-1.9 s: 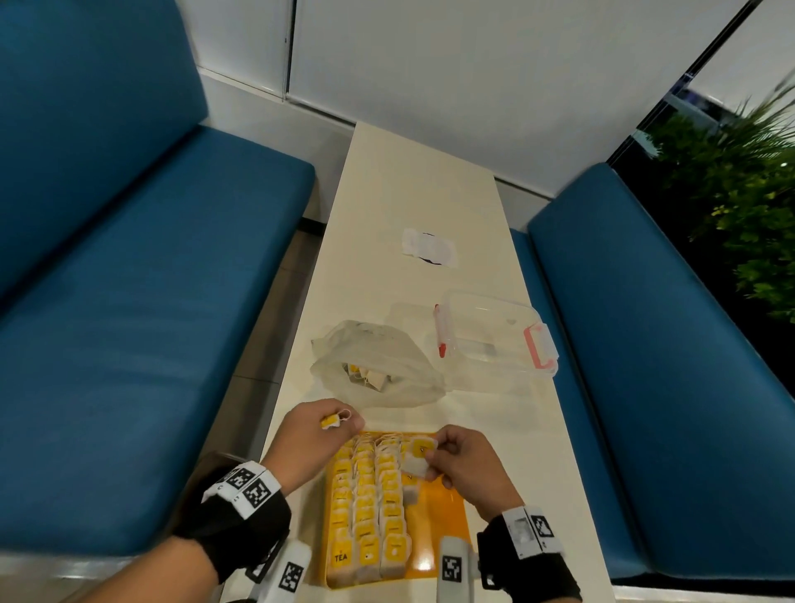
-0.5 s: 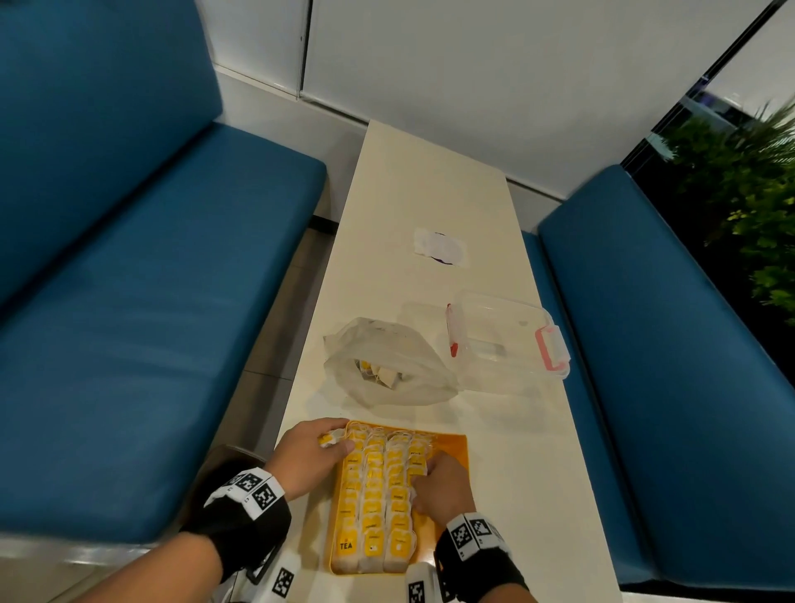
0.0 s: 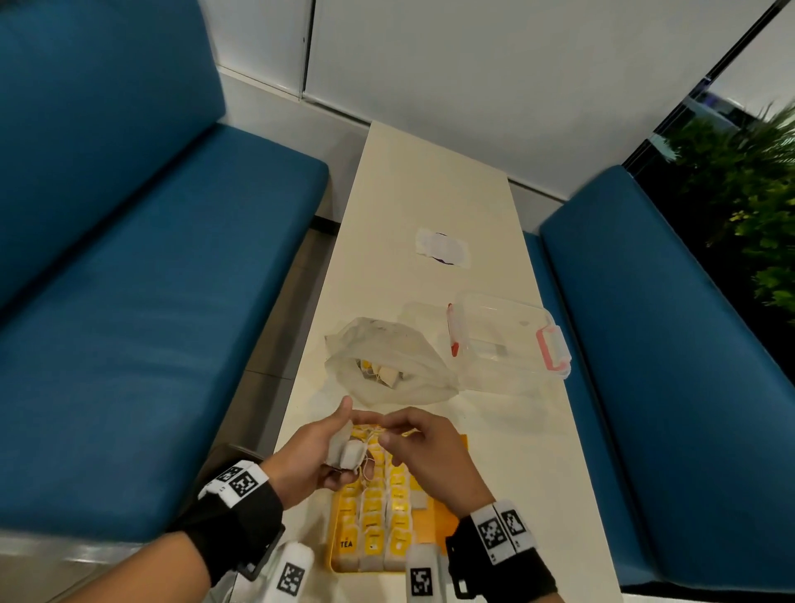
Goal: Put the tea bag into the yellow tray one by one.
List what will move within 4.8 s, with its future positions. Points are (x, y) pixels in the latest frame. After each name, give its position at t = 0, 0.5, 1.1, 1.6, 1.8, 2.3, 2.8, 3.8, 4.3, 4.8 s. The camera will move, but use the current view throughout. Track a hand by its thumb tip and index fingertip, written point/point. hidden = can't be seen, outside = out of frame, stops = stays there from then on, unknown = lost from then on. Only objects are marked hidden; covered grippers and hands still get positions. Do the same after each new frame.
tea bag with yellow tag: (354, 454) (367, 459) (374, 431) (401, 424) (405, 423) (408, 424) (412, 427) (419, 497) stops
left hand: (350, 396)/(384, 421) (368, 390)/(391, 459) (364, 395)/(378, 425) (392, 423)/(386, 413) (408, 435)/(407, 430) (405, 434)/(397, 430) (409, 438)/(398, 436) (352, 446)/(347, 421) (336, 415)/(336, 410) (361, 394)/(387, 409)
right hand: (383, 437)/(380, 427) (364, 440)/(360, 421) (387, 430)/(390, 413) (416, 431)/(412, 428) (413, 422)/(410, 414) (419, 422)/(420, 418) (415, 431)/(416, 432) (426, 500)/(426, 492) (426, 488)/(430, 477) (360, 457)/(364, 441)

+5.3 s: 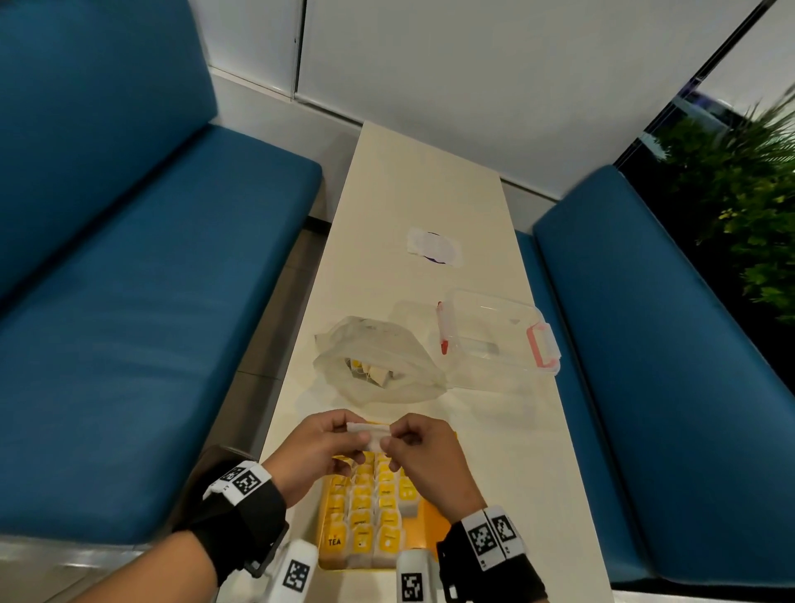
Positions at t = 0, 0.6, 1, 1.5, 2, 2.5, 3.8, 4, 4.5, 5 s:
translucent plastic bag: (378, 361) (378, 361) (378, 361) (378, 361) (378, 361) (378, 361) (357, 360) (359, 363) (364, 360) (376, 346)
tea bag with yellow tag: (369, 433) (385, 441) (392, 433) (425, 498) (408, 506) (406, 503) hidden hidden hidden hidden
left hand: (367, 439)/(371, 436) (365, 410)/(371, 411) (389, 445)/(388, 438) (347, 443)/(340, 409) (339, 454)/(338, 416) (343, 447)/(337, 414) (375, 377)/(368, 367) (354, 382)/(349, 361) (373, 375)/(362, 360) (375, 361)/(368, 335)
right hand: (384, 441)/(387, 442) (389, 438)/(398, 437) (399, 432)/(402, 432) (432, 490)/(430, 492) (416, 499)/(410, 494) (418, 489)/(420, 481) (405, 376)/(409, 392) (401, 379)/(405, 395) (409, 377)/(410, 391) (429, 373)/(427, 383)

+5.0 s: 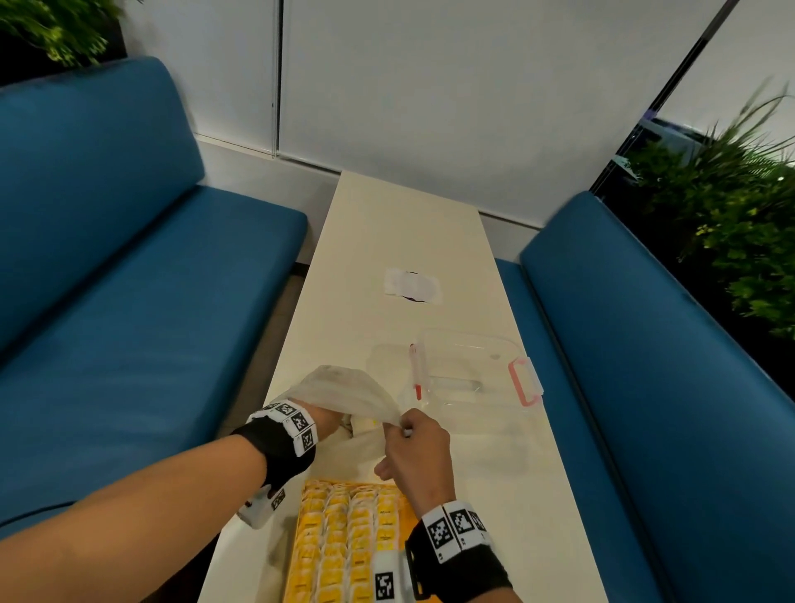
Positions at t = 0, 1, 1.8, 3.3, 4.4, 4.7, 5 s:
translucent plastic bag: (344, 398) (347, 417) stops
bunch of tea bags: hidden (302, 495) (324, 515) (298, 527) (315, 504) stops
tea bag with yellow tag: hidden hidden (347, 499) (389, 598) hidden hidden (377, 594)
left hand: (348, 412)/(341, 384) (305, 470)/(320, 458) (338, 499)/(343, 475) (330, 517)/(329, 514) (326, 467)/(340, 478) (327, 469)/(341, 483) (330, 478)/(335, 480)
right hand: (394, 425)/(391, 437) (388, 448)/(402, 447) (357, 505)/(362, 505) (404, 586)/(394, 584) (335, 555)/(298, 539) (326, 535)/(315, 531) (353, 514)/(350, 513)

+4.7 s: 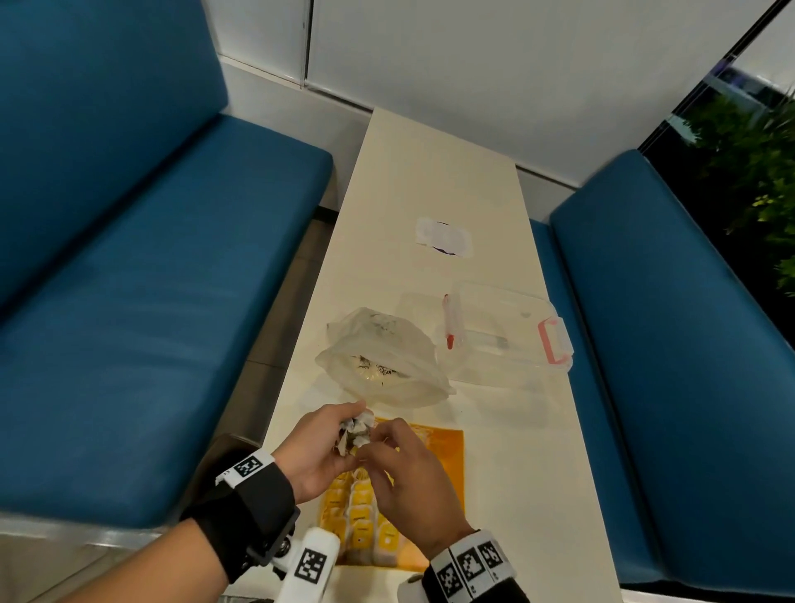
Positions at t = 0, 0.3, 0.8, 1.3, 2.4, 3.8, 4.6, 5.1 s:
bunch of tea bags: (354, 431) (350, 433) (357, 426) (353, 410) (319, 431) (325, 454) (341, 444) (336, 448)
tea bag with yellow tag: hidden (375, 435) (379, 430) (408, 436) (430, 511) hidden hidden hidden
left hand: (365, 404)/(377, 418) (367, 412)/(370, 415) (376, 416)/(378, 415) (390, 416)/(377, 422) (348, 435)/(344, 407) (350, 421)/(348, 435) (349, 419)/(370, 430) (353, 416)/(367, 414)
right hand: (365, 461)/(355, 457) (390, 446)/(389, 444) (388, 433)/(380, 421) (417, 445)/(407, 435) (445, 503)/(435, 505) (419, 477)/(421, 465) (367, 458)/(363, 455) (387, 446)/(387, 442)

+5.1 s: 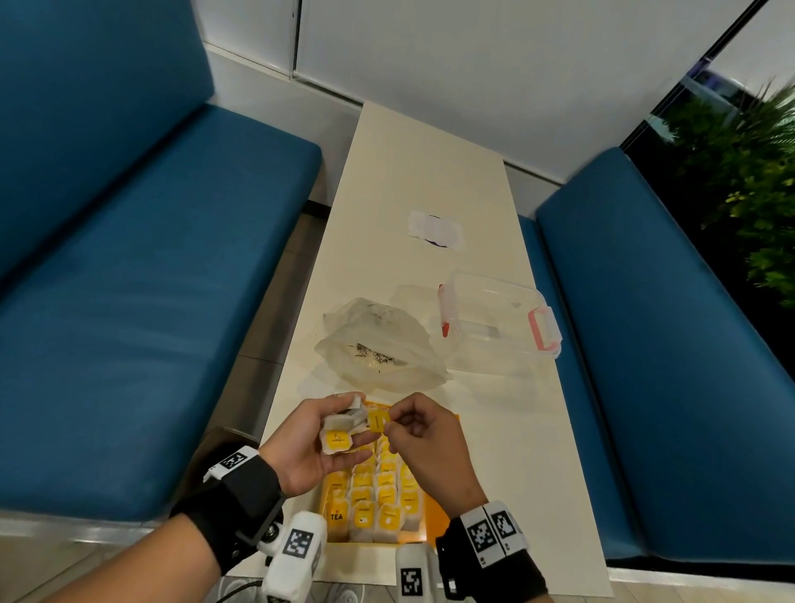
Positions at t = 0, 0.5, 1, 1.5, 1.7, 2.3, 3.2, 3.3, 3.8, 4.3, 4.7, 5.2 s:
bunch of tea bags: (339, 431) (335, 432) (340, 429) (345, 433) (345, 436) (301, 415) (314, 436) (316, 436) (304, 439) (337, 445) (348, 438) (383, 409)
tea bag with yellow tag: (375, 419) (396, 393) (405, 381) (390, 407) (388, 408) (422, 479) (407, 524) (407, 525) (412, 528) stops
tea bag with yellow tag: hidden hidden hidden hidden hidden hidden hidden hidden hidden (366, 428) (391, 412) (409, 431)
left hand: (356, 399)/(368, 399) (360, 393)/(368, 396) (370, 398)/(372, 393) (373, 394)/(382, 390) (374, 397)/(382, 392) (329, 387)/(329, 388) (340, 451)/(327, 450) (341, 453)/(328, 451) (336, 420)/(331, 435) (362, 407)/(382, 428) (387, 416)/(385, 413) (407, 417)/(401, 423)
right hand: (389, 427)/(390, 423) (410, 399)/(412, 395) (420, 386)/(423, 384) (405, 414)/(397, 397) (396, 413)/(390, 401) (436, 467)/(433, 469) (422, 508)/(418, 498) (420, 507)/(416, 497) (423, 496)/(421, 488) (370, 434)/(375, 409) (402, 419)/(407, 416) (407, 415)/(401, 407)

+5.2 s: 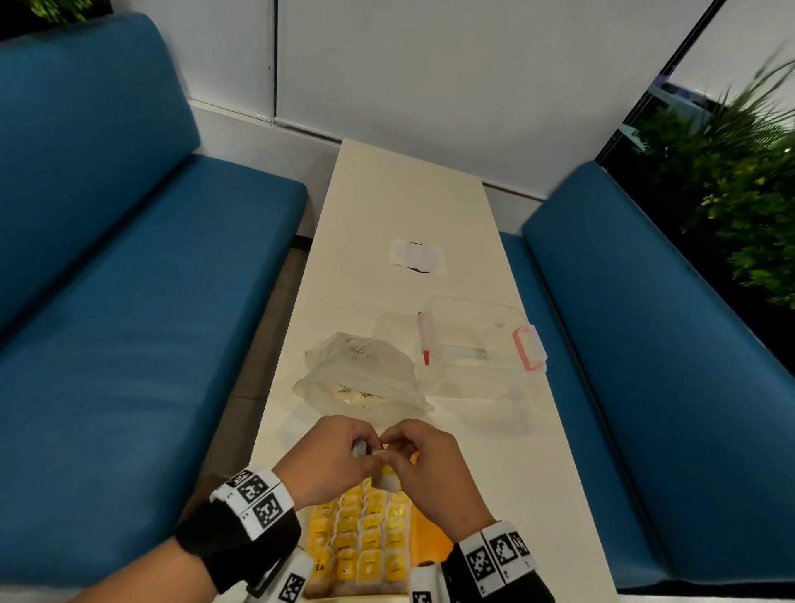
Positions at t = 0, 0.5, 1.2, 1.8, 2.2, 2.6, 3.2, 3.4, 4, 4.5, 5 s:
bunch of tea bags: (359, 448) (350, 439) hidden hidden hidden hidden (328, 471) (333, 480) (367, 442) (344, 437) (300, 441)
tea bag with yellow tag: (386, 470) (410, 464) (426, 466) (420, 478) (418, 472) (416, 472) hidden hidden hidden (415, 475) (415, 475)
tea bag with yellow tag: hidden hidden hidden hidden hidden hidden (343, 463) (354, 457) (384, 439) (402, 439) (422, 518)
left hand: (384, 455)/(379, 461) (381, 446)/(386, 434) (343, 446)/(335, 426) (324, 468)/(323, 443) (323, 472)/(323, 450) (318, 441)/(315, 444) (336, 398)/(367, 442) (349, 405)/(374, 442) (377, 450)/(376, 450) (353, 439)/(338, 454) (315, 438)/(315, 434)
right hand: (384, 453)/(377, 445) (424, 455)/(420, 456) (445, 458)/(434, 463) (425, 464)/(427, 465) (422, 468)/(429, 473) (426, 464)/(433, 460) (341, 478)/(334, 456) (341, 473)/(331, 464) (388, 439)/(384, 431) (418, 444)/(419, 442) (439, 497)/(424, 504)

